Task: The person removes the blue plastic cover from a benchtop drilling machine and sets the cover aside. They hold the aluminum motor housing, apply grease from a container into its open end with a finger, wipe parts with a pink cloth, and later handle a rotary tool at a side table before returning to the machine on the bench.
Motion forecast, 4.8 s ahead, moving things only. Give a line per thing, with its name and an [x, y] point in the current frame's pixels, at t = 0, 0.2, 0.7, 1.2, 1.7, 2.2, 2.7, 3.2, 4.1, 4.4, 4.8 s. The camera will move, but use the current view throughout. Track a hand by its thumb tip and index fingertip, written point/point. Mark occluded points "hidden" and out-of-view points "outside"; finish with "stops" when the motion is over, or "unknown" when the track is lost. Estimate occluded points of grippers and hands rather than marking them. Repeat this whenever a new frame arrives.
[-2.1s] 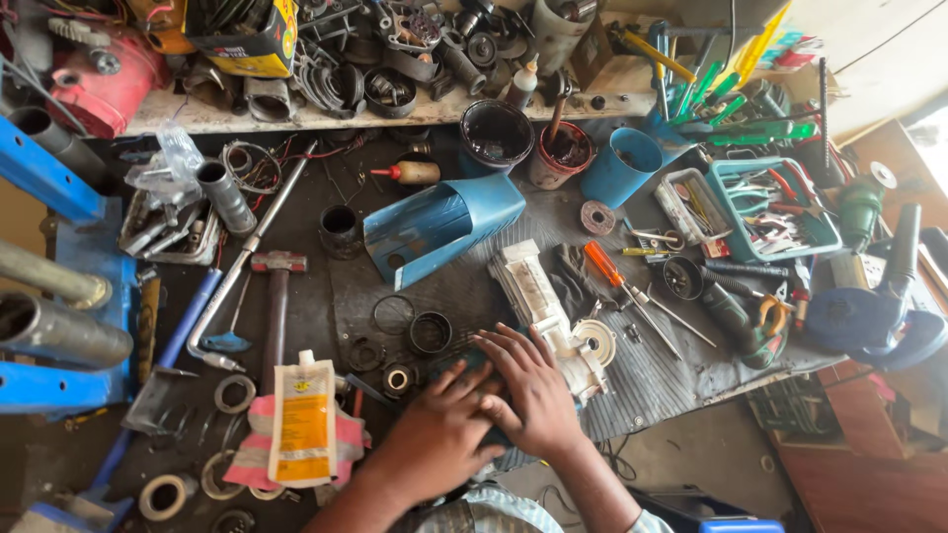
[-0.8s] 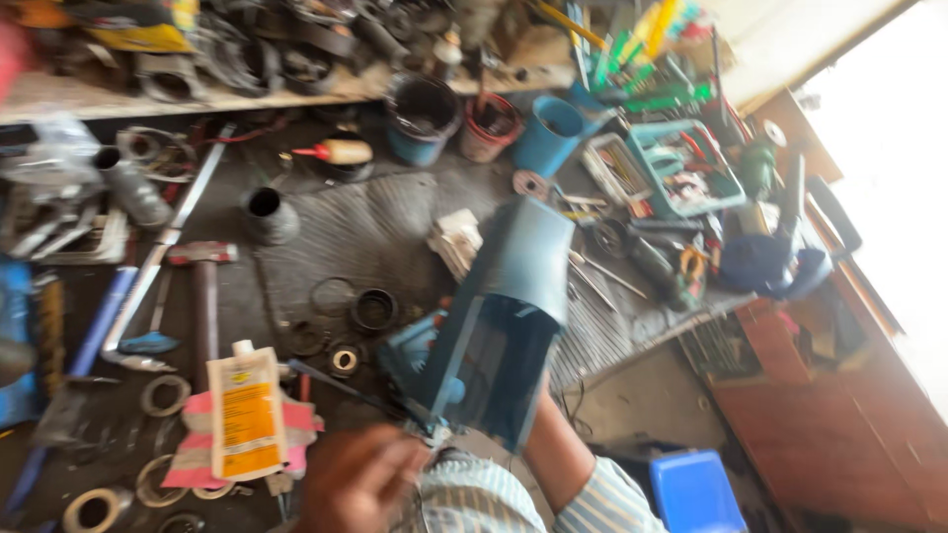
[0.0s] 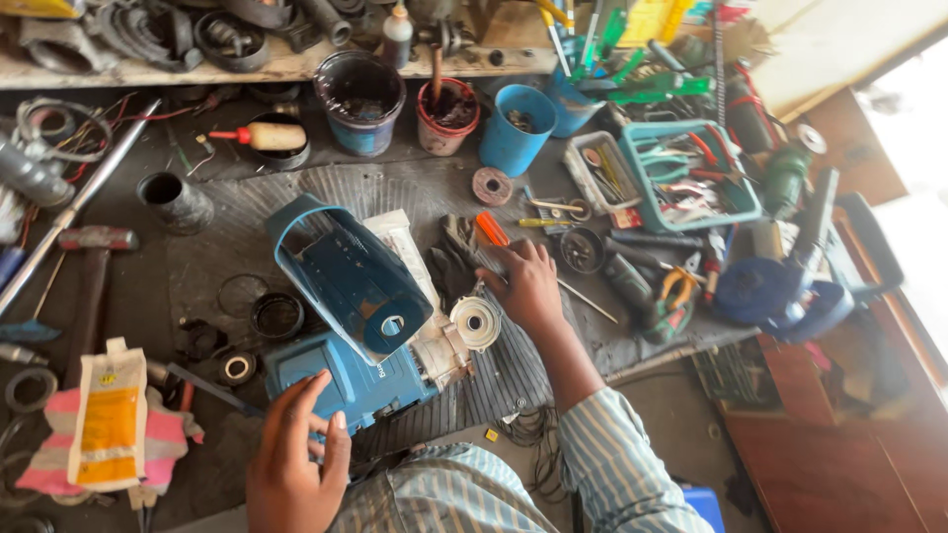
blue plastic cover: [351, 278] [351, 278] [351, 278] [369, 265] [366, 313] [469, 294] [527, 241] [498, 267] [511, 287] [517, 287] [520, 289]
dark olive rag: [453, 258] [458, 261] [375, 393] [268, 396] [303, 396] [299, 374] [445, 403] [469, 309] [513, 344] [531, 354] [528, 351]
left hand: [340, 417]/[322, 374] [355, 418]/[341, 386] [391, 392]/[386, 343] [264, 376]/[250, 371] [354, 379]/[294, 339] [244, 423]/[268, 344] [452, 465]/[450, 409] [485, 401]/[477, 372] [518, 406]/[529, 343] [535, 433]/[532, 396] [548, 430]/[541, 359]
right hand: [481, 273]/[493, 252] [472, 269]/[478, 255] [471, 333]/[473, 321] [407, 286]/[408, 244] [446, 389]/[433, 284] [520, 276]/[456, 259] [575, 235]/[521, 211] [548, 259]/[485, 248] [562, 284]/[515, 269] [560, 287]/[517, 279] [561, 299]/[518, 284]

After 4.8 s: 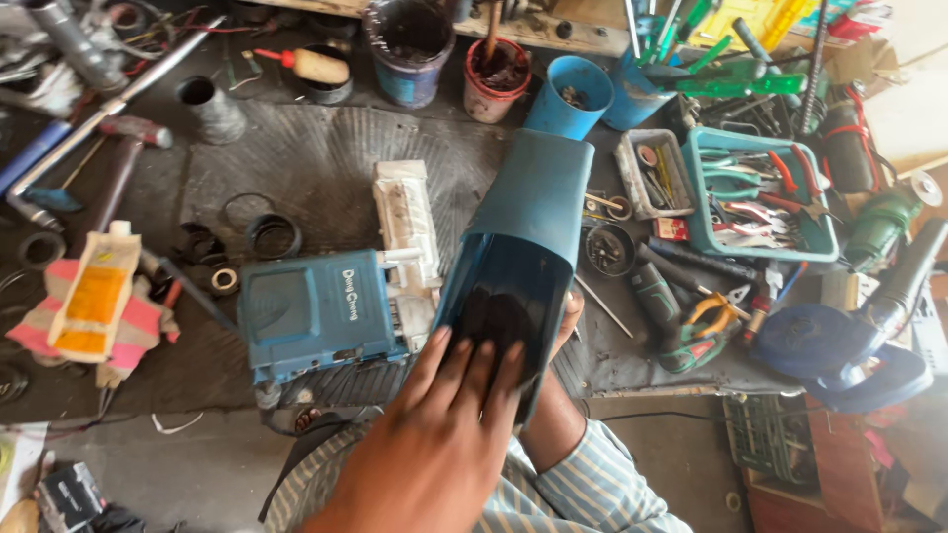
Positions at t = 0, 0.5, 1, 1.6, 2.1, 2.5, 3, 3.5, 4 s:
blue plastic cover: [514, 266] [514, 280] [534, 277] [609, 246] [529, 246] [515, 258] [508, 264] [476, 291] [459, 306]
dark olive rag: [493, 323] [496, 309] [517, 296] [554, 331] [549, 358] [543, 357] [526, 328] hidden hidden
left hand: [499, 418]/[508, 337] [501, 380]/[530, 305] [535, 364]/[548, 303] [543, 417]/[559, 380] [540, 427]/[549, 341] [558, 432]/[555, 306] [543, 375]/[564, 289] [527, 329]/[528, 314] [524, 318]/[519, 310]
right hand: [565, 295]/[522, 269] [544, 271]/[511, 258] [556, 269]/[522, 237] [593, 239]/[554, 176] [548, 241]/[497, 195] [551, 263]/[496, 223] [544, 290]/[481, 258] [546, 330]/[494, 289] [538, 342]/[489, 306]

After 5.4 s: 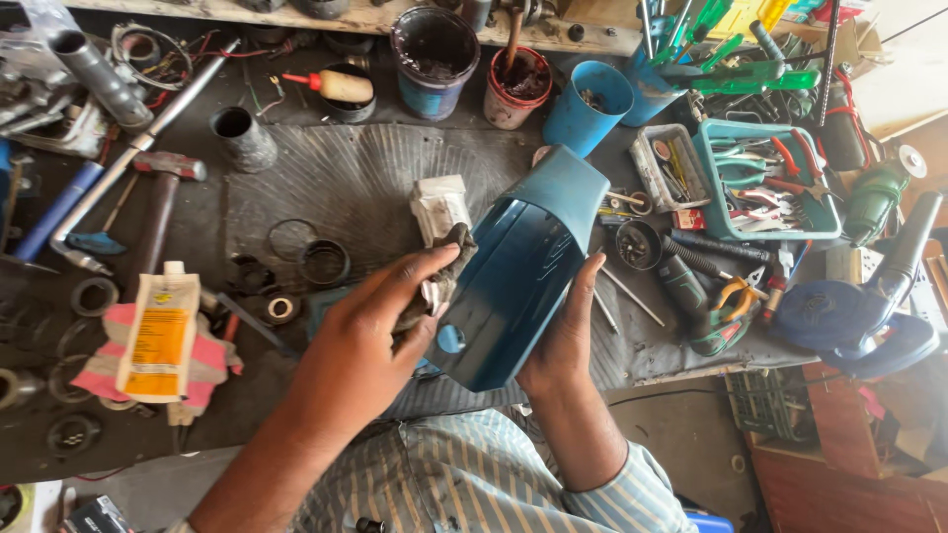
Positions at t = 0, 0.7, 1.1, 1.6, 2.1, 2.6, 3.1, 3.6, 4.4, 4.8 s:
blue plastic cover: [515, 269] [419, 392] [508, 324] [531, 263] [650, 239] [637, 235] [643, 245] [627, 238] [634, 241] [594, 249]
dark olive rag: [441, 274] [328, 197] [253, 268] [431, 347] [521, 356] [567, 364] [512, 304] [498, 327] [523, 310] [540, 298]
left hand: [439, 317]/[450, 252] [301, 194]/[305, 157] [268, 330]/[237, 263] [507, 396]/[503, 372] [536, 368]/[531, 353] [580, 366]/[568, 334] [500, 300]/[486, 241] [509, 328]/[502, 301] [483, 365]/[492, 348] [583, 387]/[588, 313]
right hand: [605, 260]/[524, 227] [493, 369]/[409, 336] [564, 339]/[502, 279] [592, 281]/[542, 250] [681, 277]/[636, 230] [680, 273]/[629, 230] [700, 258]/[652, 220] [658, 272]/[652, 234] [622, 274]/[697, 239] [606, 306]/[633, 256]

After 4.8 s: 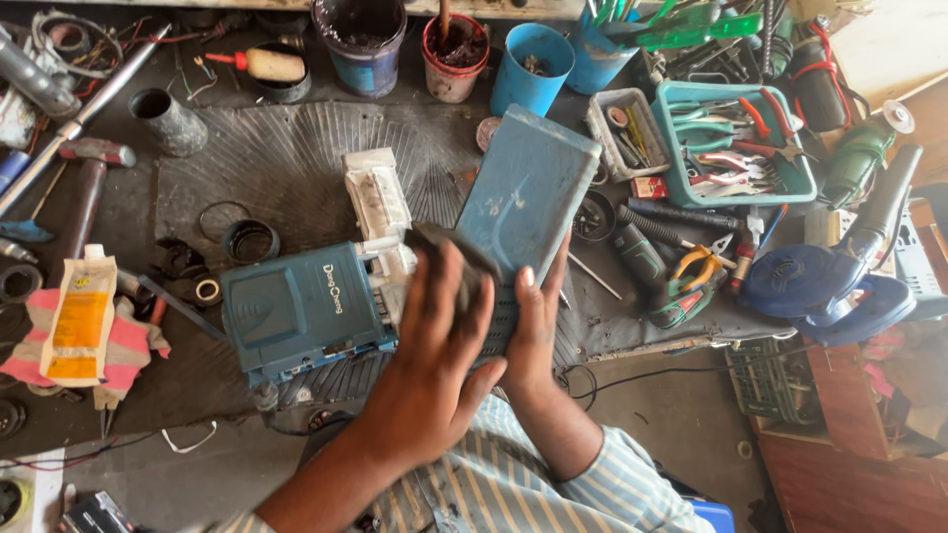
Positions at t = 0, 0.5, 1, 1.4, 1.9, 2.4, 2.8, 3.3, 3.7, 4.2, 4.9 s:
blue plastic cover: [518, 215] [447, 258] [378, 283] [388, 294] [403, 288] [538, 239] [462, 235] [120, 227] [7, 201] [28, 164] [28, 164]
dark olive rag: [449, 264] [412, 296] [325, 284] [355, 197] [139, 187] outside outside outside hidden hidden hidden
blue and aluminum drill body: [332, 289] [332, 289] [332, 289] [332, 289] [332, 289] [332, 289] [332, 289] [332, 289] [332, 289] [351, 286] [354, 285]
left hand: [497, 355]/[487, 274] [423, 316]/[410, 252] [340, 302]/[325, 263] [344, 252]/[344, 224] [144, 199]/[119, 183] [31, 247]/outside [196, 314]/[164, 302] [93, 360]/[56, 267] [12, 294]/outside [278, 298]/[264, 258] [309, 339]/[284, 288]
right hand: [528, 272]/[566, 221] [440, 334]/[513, 224] [410, 361]/[430, 245] [404, 360]/[428, 246] [432, 354]/[456, 245] [579, 271]/[551, 258] [496, 271]/[469, 256] [303, 385]/[322, 315] [479, 368]/[500, 348] [467, 328]/[446, 335] [456, 286]/[442, 298]

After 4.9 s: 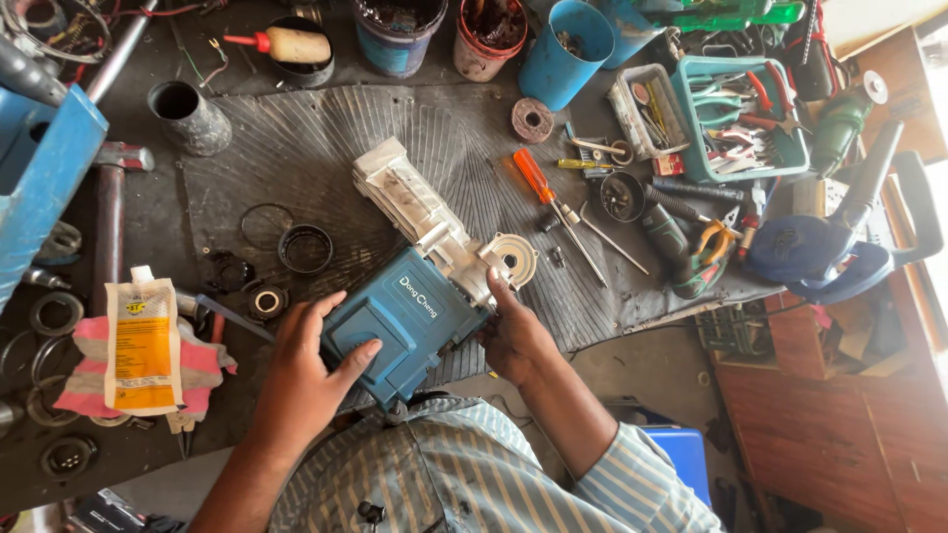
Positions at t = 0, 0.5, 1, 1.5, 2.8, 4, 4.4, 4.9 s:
blue and aluminum drill body: [419, 289] [418, 285] [456, 241] [446, 287] [385, 346] [498, 341] [504, 352] [542, 355]
left hand: [378, 346]/[341, 295] [370, 361]/[333, 302] [436, 344]/[385, 296] [460, 367]/[413, 328] [296, 382]/[251, 286] [354, 398]/[306, 312] [355, 413]/[312, 333] [401, 431]/[336, 333]
right hand: [496, 274]/[473, 282] [478, 289]/[473, 273] [513, 265]/[525, 207] [529, 341]/[554, 240] [506, 392]/[517, 290] [546, 405]/[565, 301] [565, 422]/[568, 314] [571, 410]/[574, 300]

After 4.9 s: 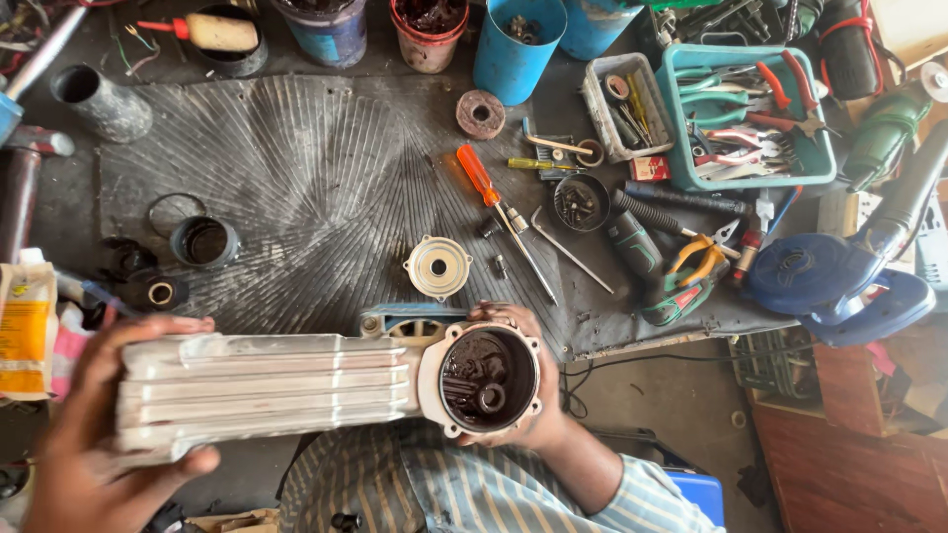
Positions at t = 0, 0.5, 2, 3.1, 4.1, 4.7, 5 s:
blue and aluminum drill body: [341, 382] [336, 372] [352, 377] [247, 333] [190, 378] [195, 329] [242, 322]
left hand: [220, 452]/[164, 334] [435, 411]/[435, 284] [267, 463]/[172, 334] [188, 396]/[130, 309] [107, 357]/[104, 318] [107, 361]/[125, 332] [192, 319]/[213, 286]
right hand: [459, 447]/[487, 318] [464, 451]/[517, 287] [428, 399]/[451, 317] [334, 404]/[327, 281] outside/[10, 241] [148, 379]/[166, 271] [132, 309]/[221, 207]

